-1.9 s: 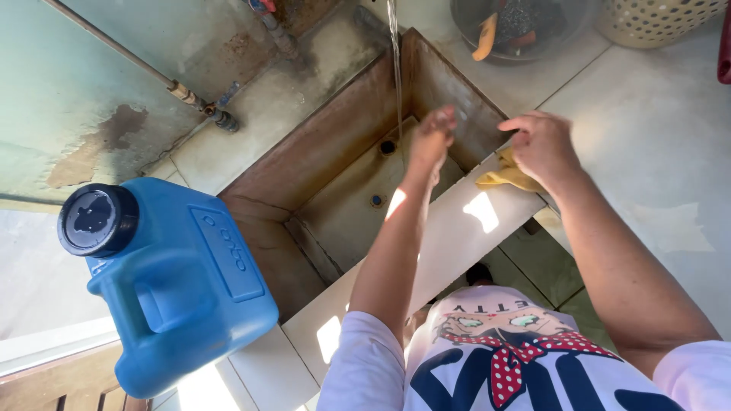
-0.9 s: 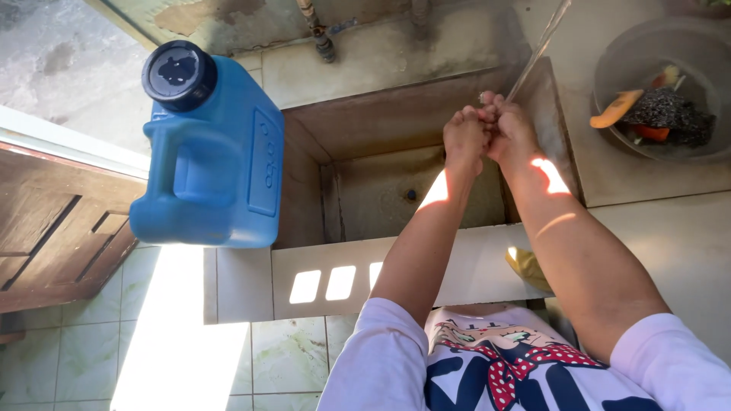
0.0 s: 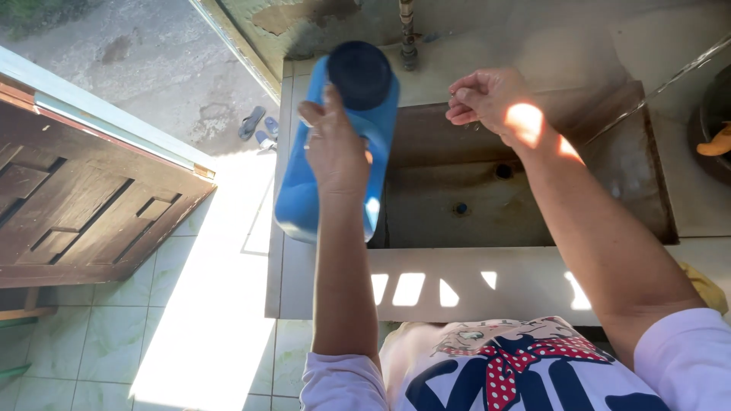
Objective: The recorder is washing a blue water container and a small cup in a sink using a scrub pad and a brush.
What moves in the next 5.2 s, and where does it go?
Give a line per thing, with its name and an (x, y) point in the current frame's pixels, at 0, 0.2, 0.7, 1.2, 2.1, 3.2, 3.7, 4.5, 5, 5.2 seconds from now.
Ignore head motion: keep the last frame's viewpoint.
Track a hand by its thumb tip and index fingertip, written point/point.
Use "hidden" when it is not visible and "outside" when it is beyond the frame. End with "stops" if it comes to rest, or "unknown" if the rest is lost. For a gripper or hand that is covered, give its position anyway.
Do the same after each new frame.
blue plastic water container with dark cap: (337, 148) (414, 164) (462, 207) (473, 184) (474, 160) (509, 135) (535, 143) (529, 144) stops
steel wool scrub pad: outside outside outside outside outside outside outside (730, 125) stops
knife with orange handle: (717, 142) (717, 142) (717, 142) (717, 142) (717, 142) (676, 110) outside stops
left hand: (355, 140)/(324, 86) (442, 161)/(440, 105) (471, 212)/(474, 160) (483, 197)/(487, 139) (494, 171)/(486, 115) (495, 130)/(483, 120) (516, 135)/(506, 127) (506, 139)/(502, 137) (500, 143)/(497, 145) (500, 142)/(496, 143)
right hand: (457, 93)/(452, 94) (452, 103)/(475, 56) (502, 192)/(514, 150) (521, 184)/(584, 119) (557, 186)/(618, 108) (659, 142)/(650, 113) (727, 90)/(730, 47) (699, 162)/(695, 139) (694, 168)/(701, 122) (702, 149)/(718, 124)

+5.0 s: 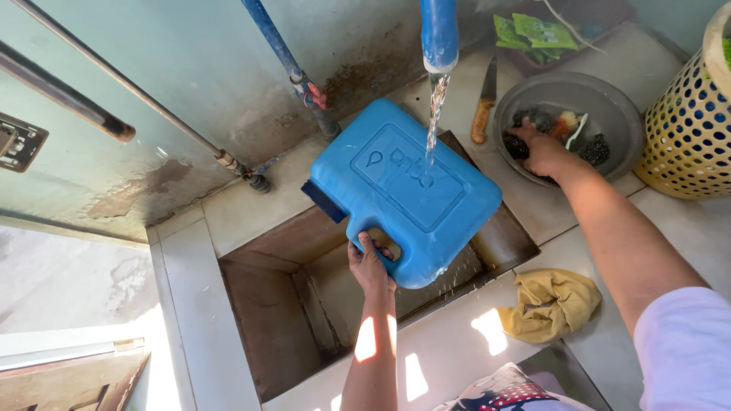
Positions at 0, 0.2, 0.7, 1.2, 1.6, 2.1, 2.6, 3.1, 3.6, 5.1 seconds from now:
blue plastic water container with dark cap: (404, 192) (403, 191) (401, 196) (395, 196) (375, 206) (335, 221) (334, 221) (337, 228) (331, 224) (340, 220)
steel wool scrub pad: (522, 137) (520, 137) (403, 151) (378, 140) (348, 190) (295, 184) (255, 189) (287, 176) (276, 183) (293, 255)
left hand: (362, 231)/(363, 230) (361, 232)/(361, 230) (360, 228)/(357, 228) (347, 225)/(346, 223) (327, 240)/(332, 238) (288, 258)/(295, 258) (292, 258)/(296, 262) (288, 257)/(292, 261) (285, 258)/(290, 262) (295, 250)/(297, 254)
right hand: (525, 164)/(507, 130) (520, 151)/(518, 128) (387, 193)/(384, 159) (380, 154)/(361, 138) (366, 210)/(343, 203) (299, 207)/(280, 182) (262, 202)/(245, 188) (294, 201)/(276, 189) (287, 197)/(272, 184) (310, 284)/(292, 274)

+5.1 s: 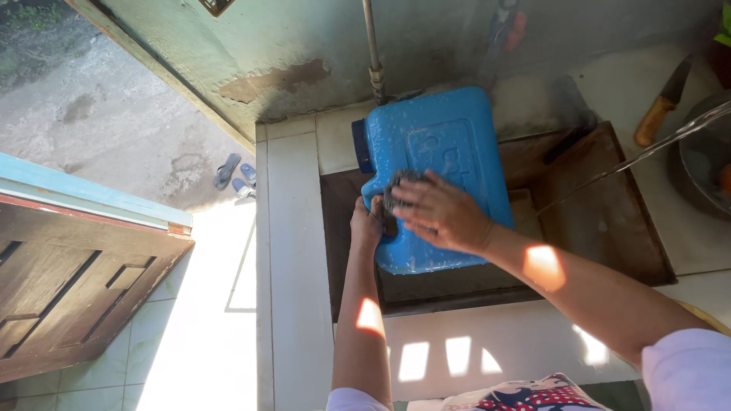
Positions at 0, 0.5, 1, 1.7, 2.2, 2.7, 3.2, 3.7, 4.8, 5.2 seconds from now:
blue plastic water container with dark cap: (434, 180) (439, 197) (422, 233) (425, 250) (463, 259) (469, 258) (479, 260) (481, 263) (475, 227) (473, 233)
steel wool scrub pad: (404, 192) (521, 141) (489, 191) (479, 205) (485, 233) (522, 199) (488, 209) (479, 213) (509, 171) (466, 184)
left hand: (381, 191)/(376, 196) (366, 225)/(381, 222) (368, 245)/(372, 259) (388, 256)/(386, 265) (462, 291)/(431, 294) (406, 256)/(406, 259) (411, 245)/(410, 253) (419, 220)/(412, 215) (422, 204)/(443, 228) (455, 230)/(460, 246)
right hand: (406, 227)/(394, 210) (519, 125)/(516, 120) (475, 199)/(480, 184) (467, 222)/(472, 210) (479, 257)/(477, 236) (504, 211)/(506, 198) (477, 236)/(473, 207) (482, 244)/(468, 221) (496, 170)/(513, 145) (444, 213)/(452, 172)

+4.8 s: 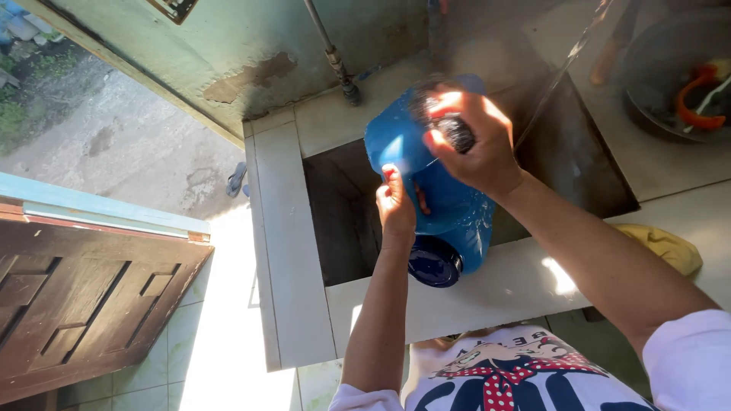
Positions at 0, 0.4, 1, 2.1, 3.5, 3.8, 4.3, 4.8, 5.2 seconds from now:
blue plastic water container with dark cap: (440, 183) (431, 184) (442, 178) (430, 182) (425, 182) (433, 207) (438, 210) (442, 212) (426, 209)
steel wool scrub pad: (445, 120) (408, 136) (437, 72) (421, 164) (450, 102) (446, 141) (486, 159) (493, 148) (476, 187)
left hand: (388, 168)/(414, 189) (411, 182)/(425, 199) (433, 205)/(438, 225) (398, 168)/(426, 166) (420, 181)/(449, 207) (519, 252)/(469, 250) (510, 274)/(465, 262) (512, 284)/(464, 269) (497, 276)/(453, 269)
right hand: (434, 121)/(444, 96) (393, 165)/(395, 128) (420, 98)/(422, 73) (420, 189)/(424, 182) (431, 123)/(439, 100) (439, 163)/(443, 140) (473, 174)/(483, 159) (473, 171)/(482, 152) (462, 207)/(473, 186)

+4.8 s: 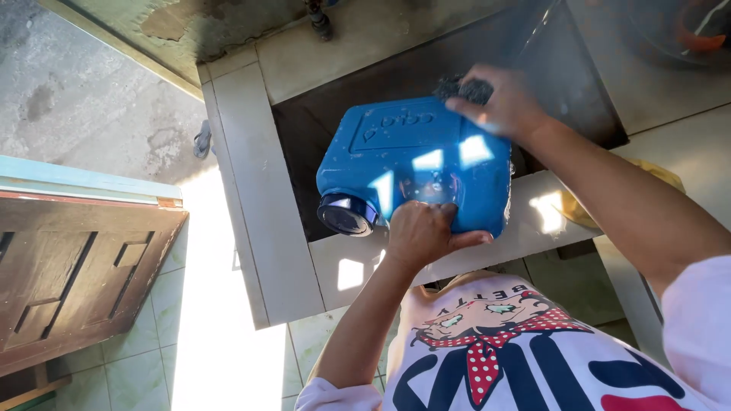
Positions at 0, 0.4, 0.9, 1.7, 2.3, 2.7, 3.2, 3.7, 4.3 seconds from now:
blue plastic water container with dark cap: (416, 167) (399, 165) (434, 179) (428, 168) (490, 143) (454, 177) (418, 193) (402, 194) (397, 186)
steel wool scrub pad: (466, 90) (448, 137) (391, 126) (387, 131) outside (628, 21) (447, 89) (407, 122) (463, 138)
left hand: (490, 236)/(442, 225) (475, 228)/(432, 226) (496, 263)/(448, 247) (385, 202)/(371, 200) (447, 164)/(425, 107) (441, 183)/(453, 125) (392, 147)/(390, 128) (389, 148)/(382, 124) (382, 150)/(371, 122)
right hand: (445, 119)/(455, 97) (435, 159)/(445, 136) (383, 153)/(377, 123) (383, 162)/(379, 129) outside (620, 36)/(619, 1) (440, 111)/(428, 65) (402, 135)/(395, 118) (460, 170)/(457, 161)

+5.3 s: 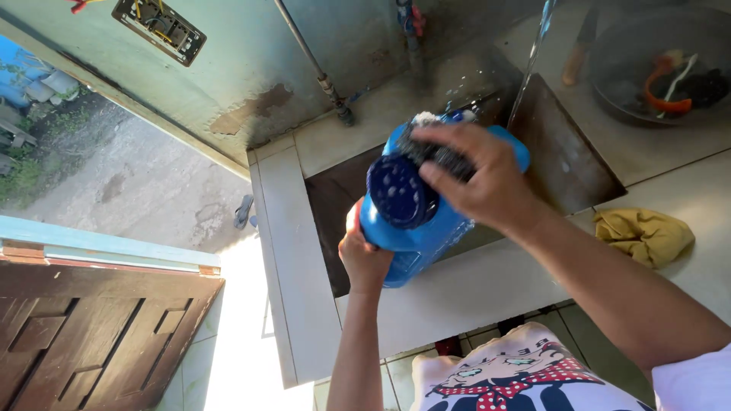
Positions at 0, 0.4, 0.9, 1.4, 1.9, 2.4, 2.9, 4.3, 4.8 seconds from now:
blue plastic water container with dark cap: (434, 200) (406, 198) (438, 219) (479, 239) (473, 214) (455, 225) (462, 246) (478, 247) (477, 247)
steel wool scrub pad: (436, 148) (409, 161) (402, 210) (490, 138) (505, 179) (531, 189) (536, 210) (489, 147) (497, 157)
left hand: (388, 226)/(366, 198) (371, 237)/(343, 216) (388, 251)/(392, 246) (415, 213)/(415, 185) (472, 195)/(468, 178) (435, 204)/(428, 188) (433, 223)/(414, 217) (413, 223)/(420, 228) (435, 230)/(423, 218)
right hand: (429, 154)/(427, 124) (407, 174)/(400, 152) (410, 240)/(396, 228) (475, 145)/(480, 130) (489, 193)/(495, 177) (514, 196)/(527, 185) (518, 220)/(529, 206) (476, 153)/(485, 142) (486, 163)/(494, 137)

